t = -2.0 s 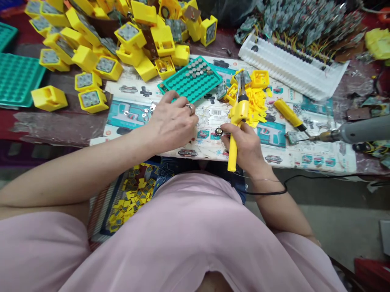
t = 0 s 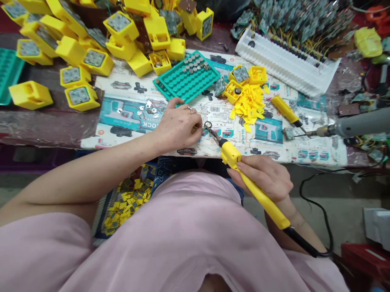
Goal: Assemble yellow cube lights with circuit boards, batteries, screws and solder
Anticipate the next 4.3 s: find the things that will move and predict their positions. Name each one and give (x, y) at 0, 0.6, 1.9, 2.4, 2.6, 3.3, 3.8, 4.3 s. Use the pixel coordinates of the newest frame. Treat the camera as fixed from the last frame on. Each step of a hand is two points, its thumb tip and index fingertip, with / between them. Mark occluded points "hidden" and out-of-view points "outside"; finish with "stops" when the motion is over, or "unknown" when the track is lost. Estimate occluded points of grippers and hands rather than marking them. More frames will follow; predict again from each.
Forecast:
yellow soldering gun: (247, 177) (262, 172) (263, 174) (264, 174) (263, 174) (259, 177) (251, 179) (248, 182)
left hand: (200, 127)/(198, 131) (200, 128)/(197, 131) (198, 124)/(198, 131) (202, 125)/(197, 129) (206, 131)/(203, 134) stops
right hand: (230, 169)/(236, 169) (245, 165)/(252, 162) (250, 164)/(258, 154) (249, 165)/(259, 153) (247, 166)/(258, 153) (246, 171)/(255, 159) (238, 172)/(247, 171) (235, 175)/(241, 175)

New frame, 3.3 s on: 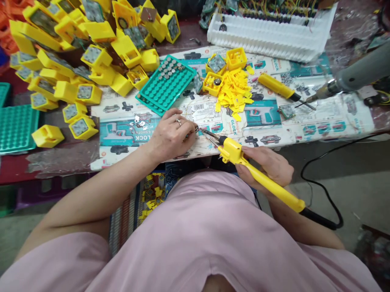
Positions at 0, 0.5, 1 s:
yellow soldering gun: (250, 168) (243, 172) (240, 175)
right hand: (237, 163)/(240, 150) (231, 166)/(237, 164) (227, 170)/(231, 169)

